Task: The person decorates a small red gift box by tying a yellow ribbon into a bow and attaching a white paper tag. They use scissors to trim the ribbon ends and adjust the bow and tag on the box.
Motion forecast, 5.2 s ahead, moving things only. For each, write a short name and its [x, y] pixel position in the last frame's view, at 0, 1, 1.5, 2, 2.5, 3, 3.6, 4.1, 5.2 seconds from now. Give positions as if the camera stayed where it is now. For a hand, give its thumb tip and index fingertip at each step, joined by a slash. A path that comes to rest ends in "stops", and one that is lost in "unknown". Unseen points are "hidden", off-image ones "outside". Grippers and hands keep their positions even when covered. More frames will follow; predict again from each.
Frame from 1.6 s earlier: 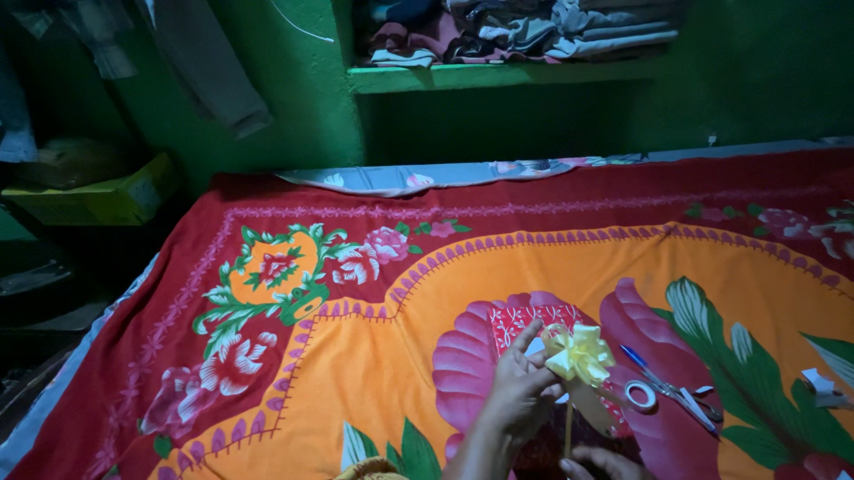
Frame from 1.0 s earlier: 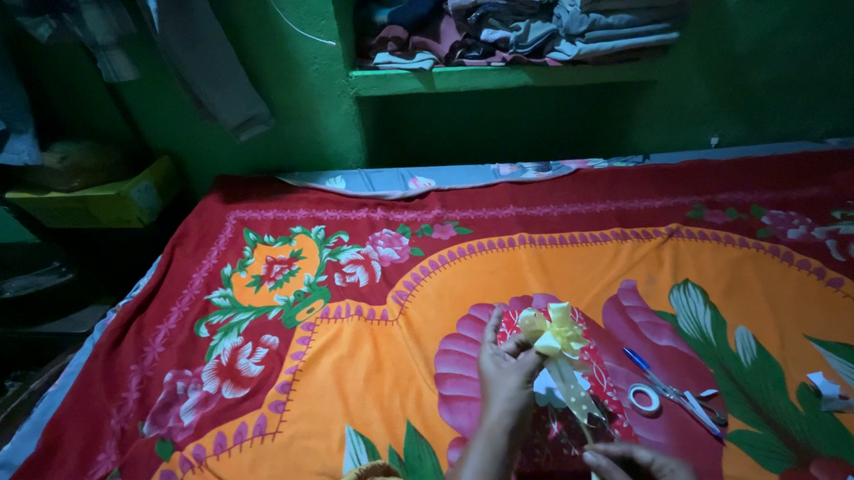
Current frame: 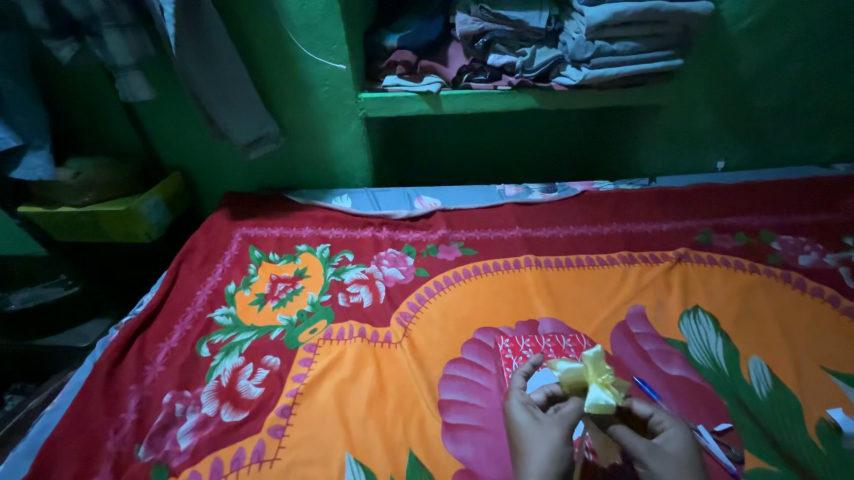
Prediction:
yellow ribbon bow: [591, 380] [582, 400] [585, 398] [593, 388] [593, 388] [595, 390] [585, 397] [586, 396] [550, 362]
left hand: [582, 398]/[541, 358] [556, 413]/[532, 367] [558, 411]/[528, 362] [571, 419]/[546, 378] [579, 425]/[558, 390] [581, 430]/[558, 396] [577, 431]/[548, 401] [564, 422]/[558, 423] [528, 376]/[532, 374]
right hand: [610, 423]/[601, 399] [604, 427]/[590, 402] [598, 428]/[589, 409] [602, 417]/[590, 398] [599, 417]/[592, 397] [599, 413]/[589, 396] [592, 432]/[581, 406] [589, 424]/[578, 407] [562, 384]/[551, 378]

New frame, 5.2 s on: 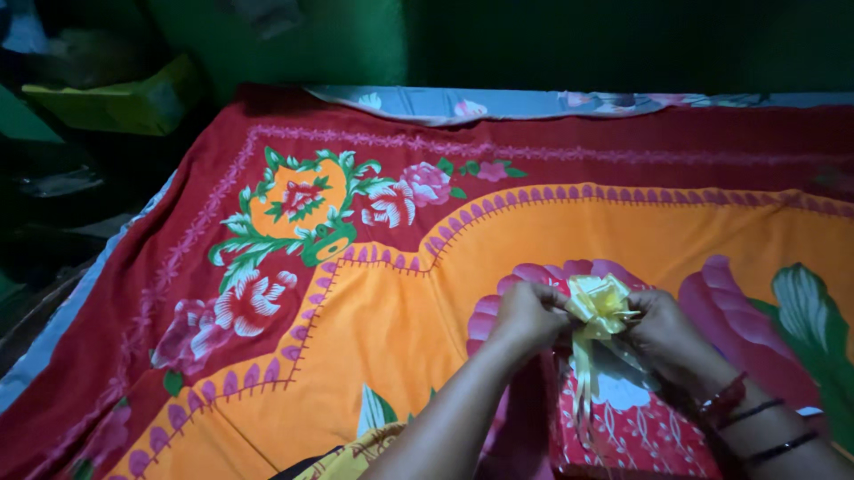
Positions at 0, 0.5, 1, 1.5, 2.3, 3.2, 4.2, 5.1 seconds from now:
yellow ribbon bow: [599, 305] [578, 288] [571, 284] [572, 286] [583, 284] [581, 289] [574, 295] [571, 302]
left hand: [571, 319]/[576, 317] [551, 299]/[555, 294] [549, 295]/[550, 290] [550, 292]/[554, 288] [568, 298]/[563, 285] [575, 304]/[569, 294] [563, 303]/[553, 298] [549, 310]/[544, 307]
right hand: [609, 331]/[596, 323] [595, 320]/[581, 302] [576, 307]/[576, 296] [572, 308]/[575, 294] [606, 310]/[588, 293] [610, 311]/[591, 297] [583, 315]/[583, 304] [618, 295]/[626, 296]

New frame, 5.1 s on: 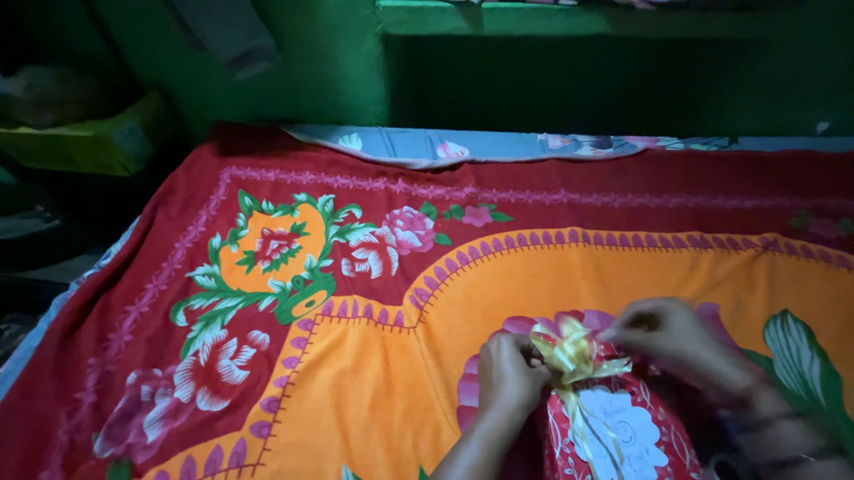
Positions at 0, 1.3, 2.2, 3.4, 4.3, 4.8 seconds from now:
yellow ribbon bow: [567, 355] [569, 355] [570, 351] [576, 330] stops
small roll of clear tape: hidden [661, 378] [660, 376] [632, 439] stops
left hand: [543, 362]/[538, 359] [552, 377]/[538, 374] [564, 381]/[545, 377] [662, 479]/[635, 419] [654, 451]/[636, 434] [634, 445]/[620, 427]
right hand: [614, 343]/[622, 343] [687, 412]/[680, 395] [657, 401]/[661, 394] outside/[636, 445] [641, 460]/[642, 451] [647, 467]/[630, 440]

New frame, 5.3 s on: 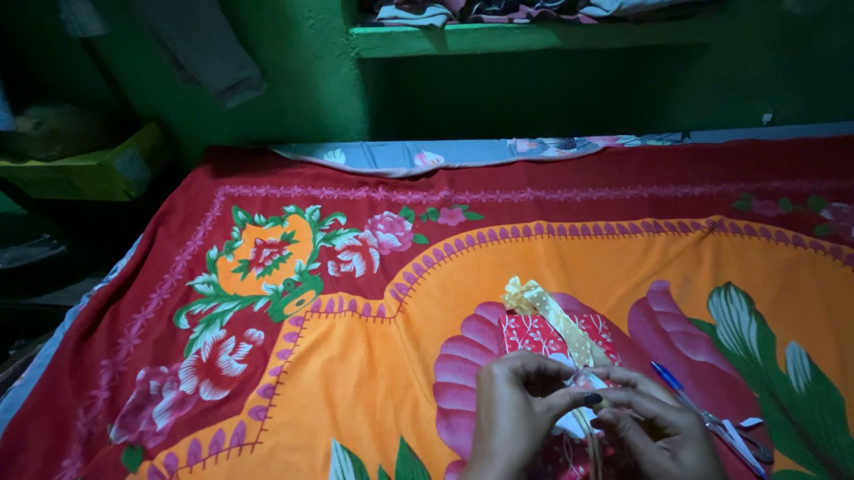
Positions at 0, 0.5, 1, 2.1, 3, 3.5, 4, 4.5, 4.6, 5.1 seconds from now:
left hand: [586, 391]/[570, 379] [582, 388]/[580, 374] [595, 397]/[585, 371] [588, 406]/[582, 370] [582, 408]/[576, 377] [582, 397]/[581, 377] [587, 403]/[582, 383] stops
right hand: [609, 413]/[592, 395] [614, 415]/[596, 398] [610, 418]/[595, 399] [612, 426]/[594, 401] [610, 430]/[594, 407] [615, 424]/[602, 403] [611, 429]/[597, 411] stops

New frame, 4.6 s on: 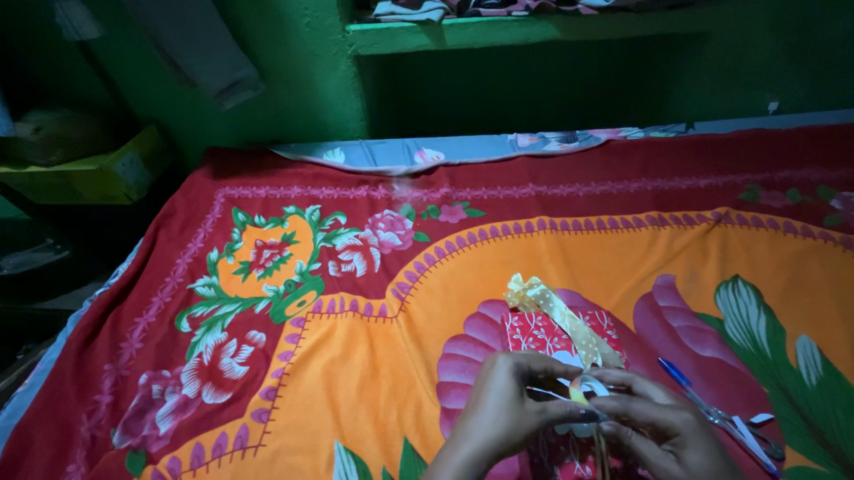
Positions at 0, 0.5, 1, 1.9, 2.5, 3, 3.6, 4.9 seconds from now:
left hand: [583, 407]/[577, 374] [581, 403]/[573, 377] [584, 397]/[575, 377] [581, 407]/[579, 385] [577, 397]/[578, 380] [590, 415]/[579, 390] stops
right hand: [608, 429]/[590, 404] [606, 430]/[590, 404] [613, 423]/[597, 401] [609, 427]/[598, 422] [612, 431]/[600, 414] [611, 436]/[596, 424] [610, 426]/[605, 425] [609, 422]/[603, 414]

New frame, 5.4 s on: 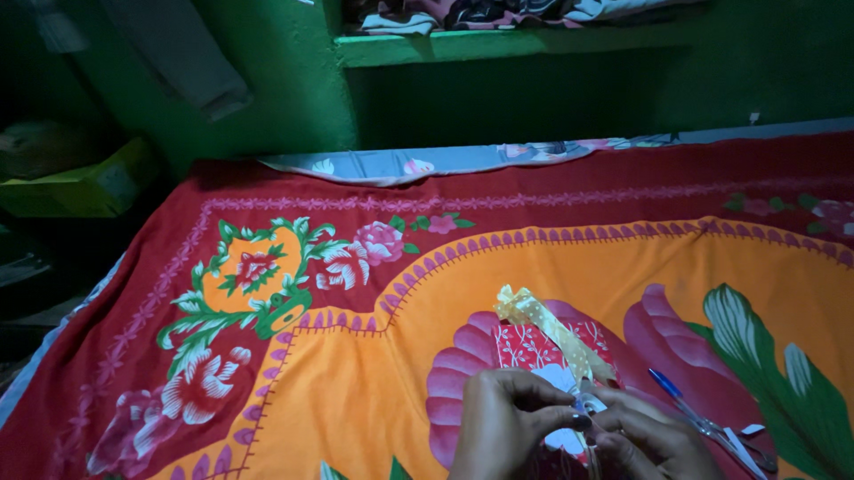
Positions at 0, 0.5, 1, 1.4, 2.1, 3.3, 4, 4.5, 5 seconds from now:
small roll of clear tape: [587, 404] [585, 408] [584, 412] [585, 409] [586, 402] [597, 411] [597, 409] [597, 409] [596, 420]
left hand: [575, 413]/[569, 402] [572, 417]/[566, 415] [569, 411]/[562, 399] [569, 411]/[562, 401] [572, 406]/[569, 394] [574, 396]/[572, 393] [573, 389]/[565, 401] [584, 412]/[579, 382] [576, 413]/[571, 394]
right hand: [600, 440]/[593, 432] [600, 442]/[593, 438] [602, 437]/[598, 433] [602, 438]/[592, 431] [606, 431]/[602, 430] [617, 432]/[608, 437] [617, 430]/[612, 438] [614, 432]/[607, 433] [617, 446]/[607, 444]

